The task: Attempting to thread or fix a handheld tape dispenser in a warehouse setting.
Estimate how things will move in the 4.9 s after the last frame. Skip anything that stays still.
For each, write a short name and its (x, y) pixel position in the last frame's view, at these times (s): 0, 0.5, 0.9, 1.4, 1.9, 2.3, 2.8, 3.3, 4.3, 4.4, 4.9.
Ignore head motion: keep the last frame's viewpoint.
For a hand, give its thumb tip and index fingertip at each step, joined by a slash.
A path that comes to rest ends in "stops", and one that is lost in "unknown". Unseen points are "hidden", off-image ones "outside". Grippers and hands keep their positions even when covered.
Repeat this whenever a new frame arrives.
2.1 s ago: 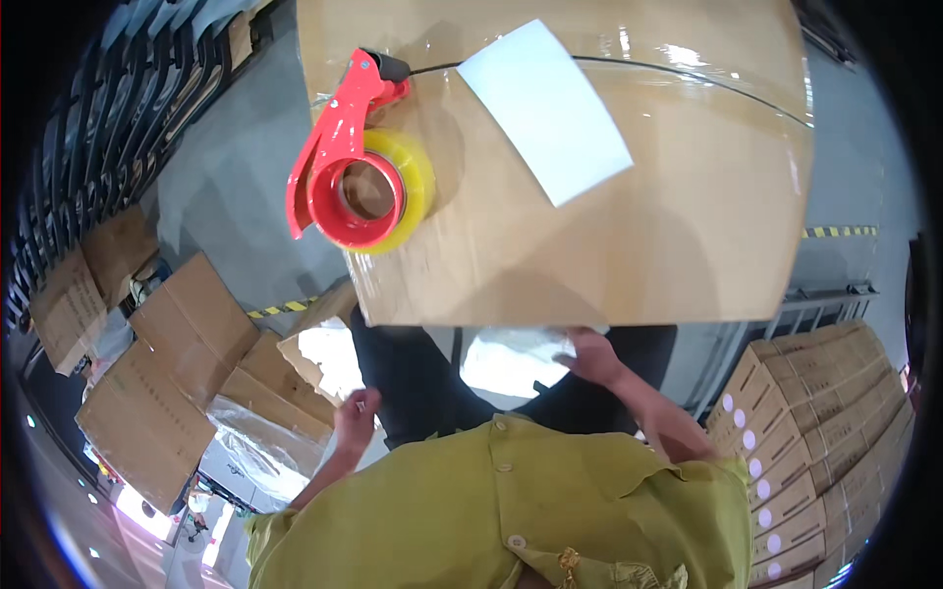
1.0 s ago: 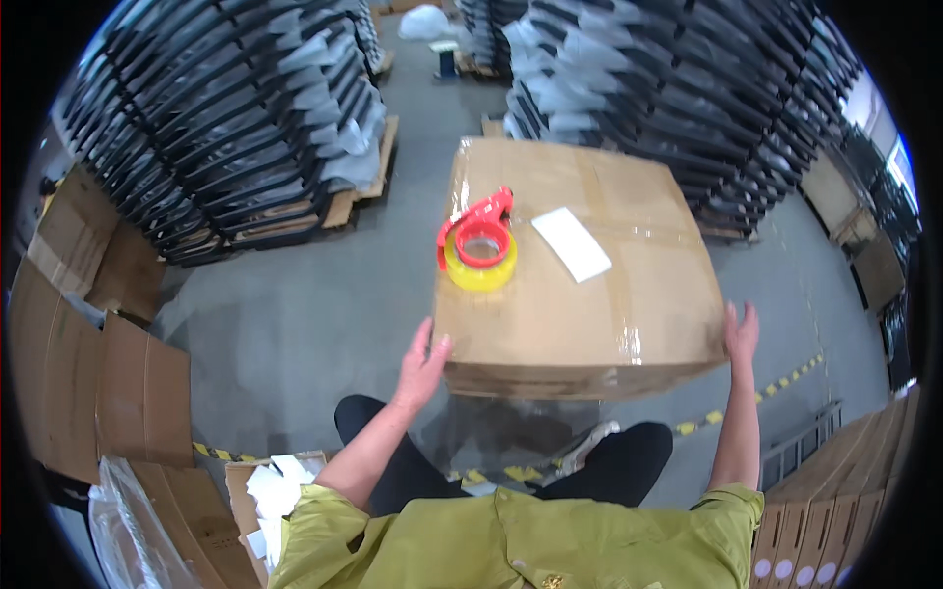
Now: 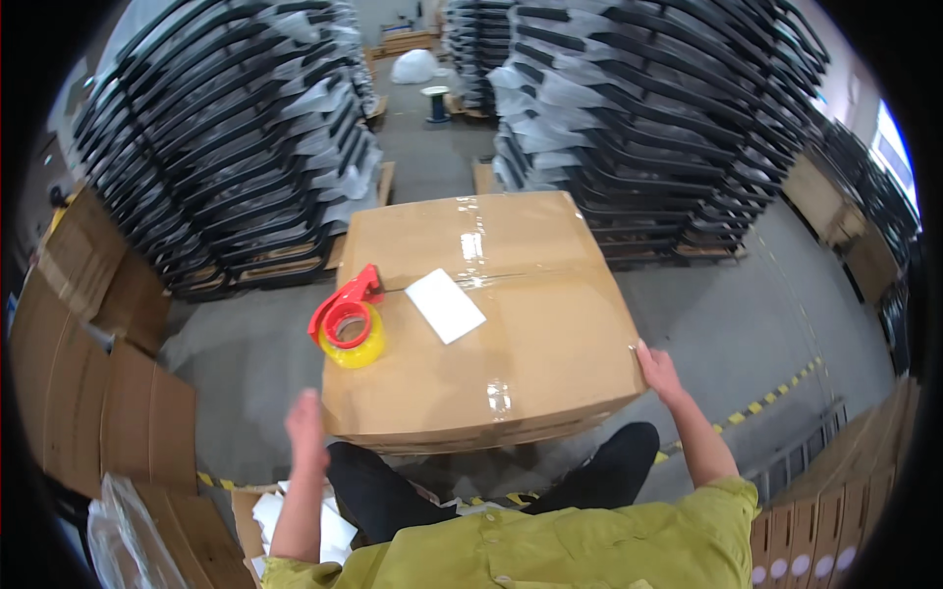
red tape dispenser with yellow tape roll: (348, 321) (348, 321) (348, 321) (348, 321) (348, 321) (348, 321) (348, 321) (361, 326) (436, 312) (434, 331) (502, 452)
large taped cardboard box: (479, 314) (505, 329) (505, 329) (505, 329) (475, 310) (468, 310) (474, 306) (464, 307) (492, 316) stops
right hand: (640, 345)/(638, 361) (673, 375)/(670, 374) (659, 387)/(660, 379) (631, 373)/(632, 365) (640, 338)/(649, 329) (628, 331)/(635, 343) (420, 262)/(426, 235) (403, 341)/(392, 309) (469, 415)/(457, 403) (548, 375)/(544, 348) (552, 420)/(488, 440)

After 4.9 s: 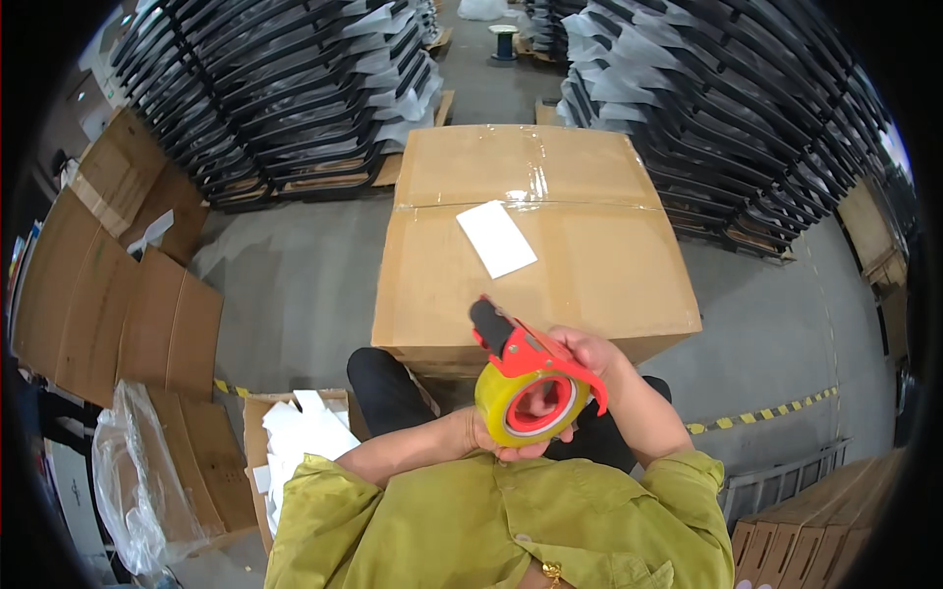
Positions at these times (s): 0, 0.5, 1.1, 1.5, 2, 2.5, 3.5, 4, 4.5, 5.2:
red tape dispenser with yellow tape roll: (533, 380) (682, 376) (646, 397) (657, 387) (667, 368) (606, 414) (502, 331) (539, 325) (583, 299) (570, 311)
stack of white labels: (497, 239) (496, 237) (474, 289) (466, 292) stops
left hand: (536, 396)/(568, 434) (520, 293)/(513, 249) (479, 357)/(488, 311) (489, 459)/(492, 439) (480, 492)/(483, 478) (489, 367)/(493, 344) (506, 356)/(495, 313) (522, 347)/(519, 301) (562, 338)/(558, 313) (579, 345)/(564, 332)
right hand: (588, 357)/(517, 368) (725, 409)/(690, 382) (671, 447)/(648, 372) (686, 440)/(652, 382) (679, 434)/(653, 396) (603, 457)/(626, 414) (566, 340)/(600, 286) (581, 337)/(596, 284) (588, 319)/(618, 293) (610, 326)/(611, 312)

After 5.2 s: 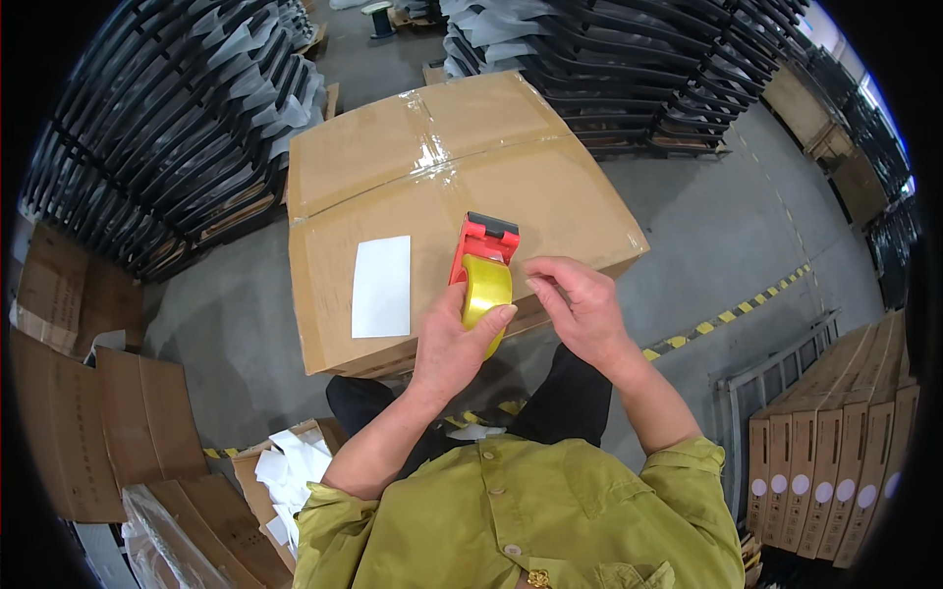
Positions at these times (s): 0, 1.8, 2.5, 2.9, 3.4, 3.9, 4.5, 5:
red tape dispenser with yellow tape roll: (485, 277) (495, 285) (556, 380) (568, 407) (570, 407) (569, 408) (576, 406) (580, 404)
left hand: (510, 308)/(493, 297) (516, 325)/(495, 307) (553, 387)/(557, 376) (565, 447)/(560, 425) (574, 448)/(564, 423) (576, 451)/(563, 424) (581, 458)/(567, 436) (591, 446)/(571, 425)
right hand: (538, 278)/(535, 261) (526, 273)/(522, 270) (602, 362)/(600, 352) (603, 424)/(603, 418) (591, 423)/(594, 414) (592, 418)/(592, 411) (599, 422)/(600, 413) (601, 421)/(599, 412)

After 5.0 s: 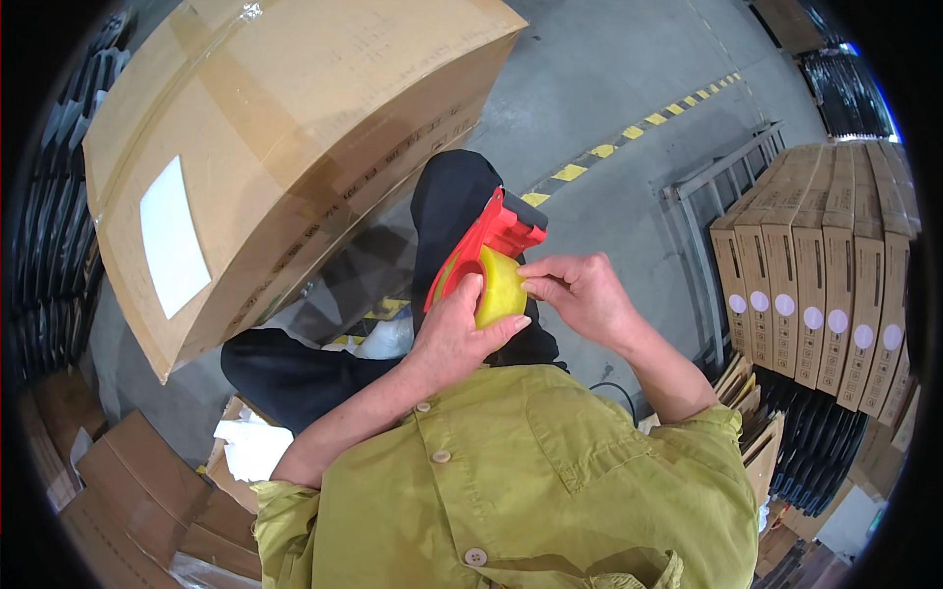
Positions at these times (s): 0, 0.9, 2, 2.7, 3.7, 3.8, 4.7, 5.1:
red tape dispenser with yellow tape roll: (492, 265) (487, 267) (503, 304) (489, 315) (483, 311) (482, 309) (503, 309) (503, 310)
left hand: (525, 323)/(491, 296) (521, 322)/(485, 301) (449, 303)/(481, 315) (445, 313)/(466, 296) (456, 337)/(457, 296) (468, 354)/(453, 298) (440, 330)/(470, 295) (441, 324)/(468, 297)
right hand: (529, 282)/(522, 270) (517, 271)/(520, 271) (521, 346)/(507, 267) (509, 361)/(492, 279) (515, 367)/(498, 268) (512, 362)/(499, 264) (533, 354)/(511, 265) (530, 352)/(510, 265)

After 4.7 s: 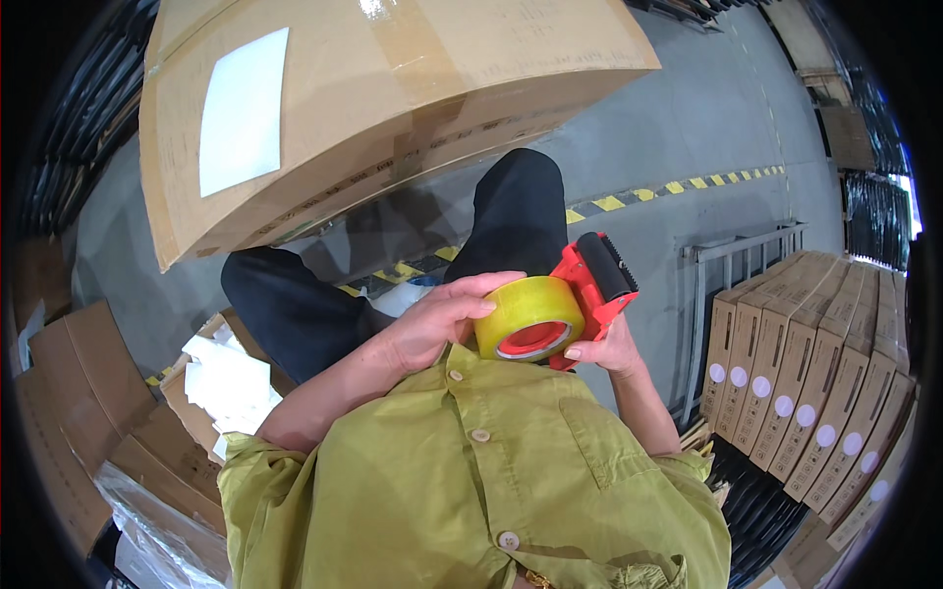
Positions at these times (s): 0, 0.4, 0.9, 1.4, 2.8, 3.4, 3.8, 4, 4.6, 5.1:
red tape dispenser with yellow tape roll: (553, 305) (552, 305) (556, 306) (556, 307) (552, 296) (539, 289) (535, 291) (532, 289) (528, 291) (524, 288)
left hand: (494, 305)/(524, 281) (494, 300)/(522, 282) (506, 303)/(529, 284) (508, 320)/(534, 288) (519, 302)/(531, 261) (510, 298)/(535, 262) (519, 307)/(537, 265) (517, 302)/(525, 263) (509, 290)/(520, 259) (514, 307)/(513, 258)
right hand: (568, 354)/(565, 267) (567, 352)/(564, 267) (571, 351)/(564, 268) (573, 348)/(563, 274) (584, 281)/(550, 265) (600, 323)/(604, 287) (546, 293)/(531, 245) stops

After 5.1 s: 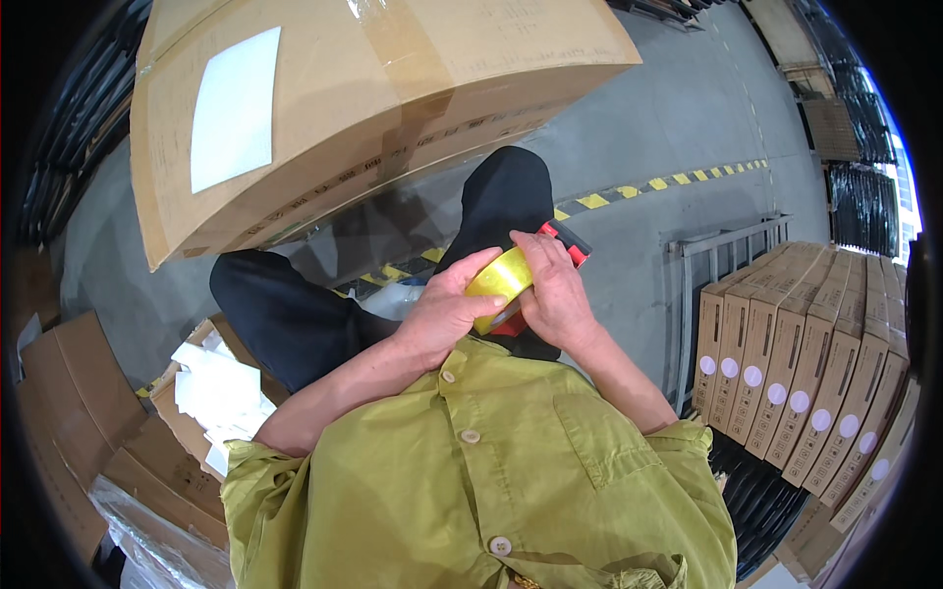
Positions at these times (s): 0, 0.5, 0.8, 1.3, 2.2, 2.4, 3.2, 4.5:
red tape dispenser with yellow tape roll: (513, 283) (508, 280) (512, 281) (519, 275) (530, 256) (528, 255) (522, 235) (514, 275)
left hand: (504, 300)/(501, 254) (501, 290)/(497, 251) (501, 292)/(500, 249) (506, 278)/(509, 232) (520, 272)/(533, 200) (520, 271)/(524, 198) (516, 240)/(516, 182) (485, 278)/(506, 256)
right hand: (535, 283)/(519, 234) (526, 279)/(513, 232) (532, 279)/(515, 230) (539, 262)/(520, 215) (541, 236)/(538, 203) (534, 236)/(527, 211) (527, 223)/(517, 216) (526, 273)/(514, 230)

